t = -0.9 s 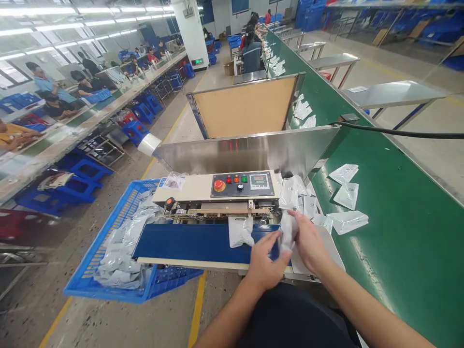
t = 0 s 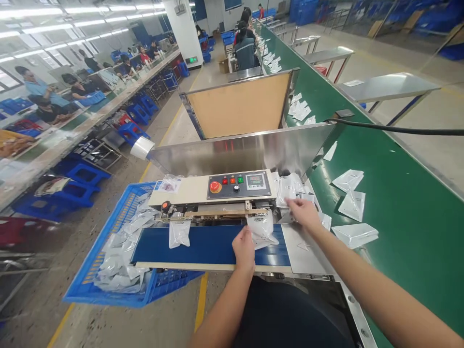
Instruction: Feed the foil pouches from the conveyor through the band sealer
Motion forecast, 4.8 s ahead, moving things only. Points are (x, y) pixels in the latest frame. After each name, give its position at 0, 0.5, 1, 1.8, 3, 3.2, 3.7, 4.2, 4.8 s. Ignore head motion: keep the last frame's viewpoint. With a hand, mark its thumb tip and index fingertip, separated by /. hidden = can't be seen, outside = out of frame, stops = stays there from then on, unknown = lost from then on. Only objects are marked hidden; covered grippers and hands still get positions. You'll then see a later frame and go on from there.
white foil pouch: (262, 230) (225, 232) (225, 232) (225, 232) hidden hidden hidden hidden hidden
white foil pouch: (287, 193) (291, 218) (285, 235) (221, 232) (221, 232) hidden hidden hidden hidden
white foil pouch: hidden hidden hidden (286, 195) (264, 241) (264, 241) (264, 241) (264, 241) hidden
white foil pouch: (355, 235) (355, 235) (355, 235) (355, 235) (355, 235) (436, 341) (458, 302) (425, 261) (330, 289)
white foil pouch: (352, 205) (352, 205) (352, 205) (352, 205) (352, 205) (352, 205) (450, 282) (395, 241) (311, 270)
white foil pouch: (348, 180) (348, 180) (348, 180) (348, 180) (348, 180) (348, 180) (430, 248) (381, 217) (293, 240)
left hand: (249, 225)/(249, 226) (274, 237)/(273, 230) (274, 223)/(275, 236) (245, 239)/(250, 237) (224, 234)/(224, 231) (214, 244)/(215, 241) (221, 258)/(221, 255) (270, 248)/(271, 244) (287, 234)/(290, 237)
right hand: (283, 198)/(286, 206) (293, 215)/(301, 225) (292, 223)/(297, 232) (297, 190)/(298, 195) (367, 249)/(370, 252) (412, 308)/(412, 306) (401, 253)/(405, 260) (366, 224)/(368, 228) (295, 239)/(292, 235)

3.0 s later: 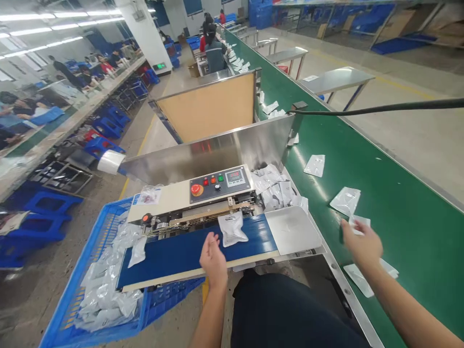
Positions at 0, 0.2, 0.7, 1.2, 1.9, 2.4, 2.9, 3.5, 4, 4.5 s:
white foil pouch: (362, 277) (368, 283) (380, 252) (348, 228) (306, 259) (298, 239) (272, 252) (299, 244) (278, 239) (265, 234)
white foil pouch: (360, 224) (360, 224) (372, 235) (339, 212) (287, 247) (282, 232) (260, 234) (267, 224) (233, 228) (233, 228)
white foil pouch: (345, 201) (345, 201) (358, 211) (329, 193) (273, 225) (263, 221) (226, 230) stops
left hand: (213, 235)/(213, 232) (204, 248)/(205, 245) (213, 260)/(213, 258) (257, 239)/(258, 236) (270, 222)/(275, 225) (257, 212)/(258, 223) (255, 239)/(255, 232) (259, 214)/(257, 231) (237, 233)/(235, 229) (260, 221)/(262, 223)
right hand: (340, 221)/(344, 224) (382, 264)/(382, 262) (367, 219)/(372, 224) (335, 200)/(338, 203) (278, 225)/(276, 222) (272, 214)/(278, 216) (262, 211)/(266, 221) (275, 214)/(280, 219) (264, 212)/(266, 213) (271, 221)/(273, 225)

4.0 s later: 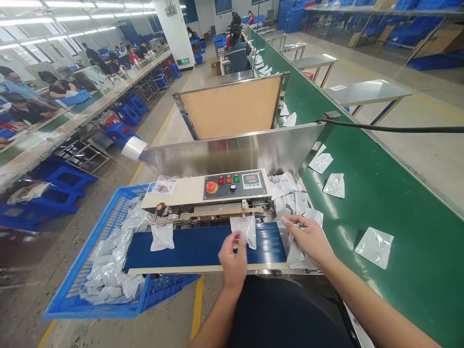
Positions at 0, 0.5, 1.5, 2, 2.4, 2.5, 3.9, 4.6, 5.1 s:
white foil pouch: (297, 250) (283, 242) (186, 230) (186, 230) (186, 230) (186, 230) hidden hidden hidden
white foil pouch: (375, 246) (375, 246) (398, 288) (378, 264) (363, 239) (353, 238) (301, 248) (276, 233) (278, 232)
white foil pouch: (334, 185) (334, 185) (334, 185) (334, 185) (367, 217) (346, 216) (265, 228) (210, 233) (210, 233)
left hand: (248, 236)/(244, 230) (273, 227)/(274, 230) (204, 241)/(201, 237) (217, 256)/(218, 252) (206, 269)/(206, 268) (214, 258)/(215, 257) unknown
right hand: (279, 219)/(279, 220) (285, 229)/(285, 234) (390, 254)/(413, 264) (374, 235)/(370, 241) (352, 210)/(359, 215) (346, 212)/(350, 219) (278, 217)/(283, 224) (282, 227)/(279, 227) (285, 227)/(283, 231)

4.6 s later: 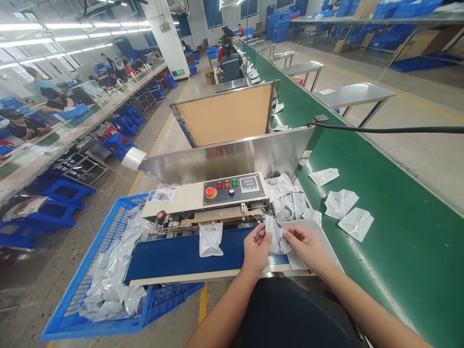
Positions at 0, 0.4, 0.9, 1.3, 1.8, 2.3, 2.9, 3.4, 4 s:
white foil pouch: (276, 235) (277, 234) (273, 228) (243, 232) (243, 232) (243, 232) (243, 232) hidden hidden
white foil pouch: (356, 223) (356, 223) (356, 223) (356, 223) (383, 205) (396, 228) (326, 258) (306, 241) (294, 256)
white foil pouch: (347, 201) (347, 201) (347, 201) (347, 201) (374, 210) (375, 222) (299, 223) (273, 228) (228, 236)
white foil pouch: (334, 205) (334, 205) (334, 205) (334, 205) (370, 213) (380, 228) (317, 241) (298, 240) (275, 236)
left hand: (273, 230)/(268, 223) (274, 228)/(279, 227) (263, 217)/(264, 232) (233, 231)/(229, 230) (210, 248)/(210, 246) (226, 243)/(225, 243) (285, 223)/(289, 231) (267, 218)/(267, 224) (277, 242)/(272, 231)
right hand: (281, 229)/(278, 229) (284, 229)/(284, 232) (277, 217)/(283, 226) (366, 221)/(371, 225) (361, 227)/(374, 231) (373, 231)/(372, 234) (297, 237)/(295, 233) (279, 221)/(287, 226) (275, 222)/(275, 222)

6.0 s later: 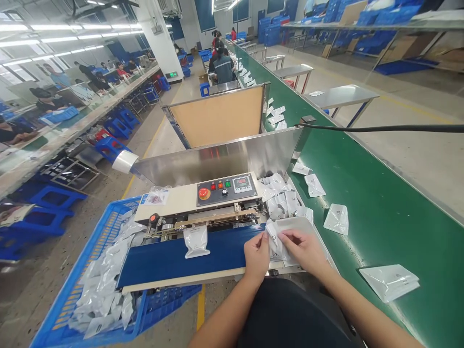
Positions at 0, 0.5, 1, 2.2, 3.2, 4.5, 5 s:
white foil pouch: (279, 242) (257, 227) (221, 232) (221, 232) hidden hidden hidden
white foil pouch: (389, 281) (389, 281) (401, 304) (277, 240) (234, 236) (234, 236) hidden
white foil pouch: hidden hidden hidden (301, 265) (289, 241) (253, 231) (215, 235)
white foil pouch: (336, 218) (336, 218) (336, 218) (336, 218) (336, 218) (336, 218) (380, 272)
left hand: (267, 231)/(271, 231) (248, 220)/(248, 223) (207, 249)/(203, 243) (271, 235)/(278, 242) (225, 239)/(222, 235) (243, 221)/(247, 231) (202, 255)/(203, 252)
right hand: (279, 234)/(280, 238) (267, 215)/(271, 223) (393, 280)/(395, 286) (283, 238)/(281, 234) (279, 221)/(282, 224) (268, 221)/(269, 223) (367, 261)/(377, 271)

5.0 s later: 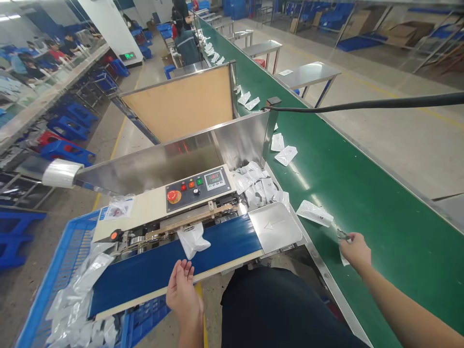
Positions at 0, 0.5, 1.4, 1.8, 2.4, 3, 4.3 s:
white foil pouch: (344, 244) (324, 208) (259, 230) (255, 245) (243, 243) (229, 231) (131, 266)
white foil pouch: (315, 213) (320, 199) (236, 226) (207, 241) (160, 257) (160, 257) hidden
white foil pouch: hidden hidden hidden hidden hidden (267, 191) (241, 223)
left hand: (180, 265)/(181, 261) (209, 242)/(210, 238) (228, 217)/(233, 225) (201, 244)/(200, 236) (242, 228)/(249, 227) (218, 224)/(218, 225) (230, 215)/(234, 220)
right hand: (334, 233)/(342, 240) (318, 201)/(318, 208) (240, 211)/(247, 203) (255, 217)/(257, 210) (253, 228)/(256, 227) (260, 194)/(264, 197) (245, 204)/(250, 209)

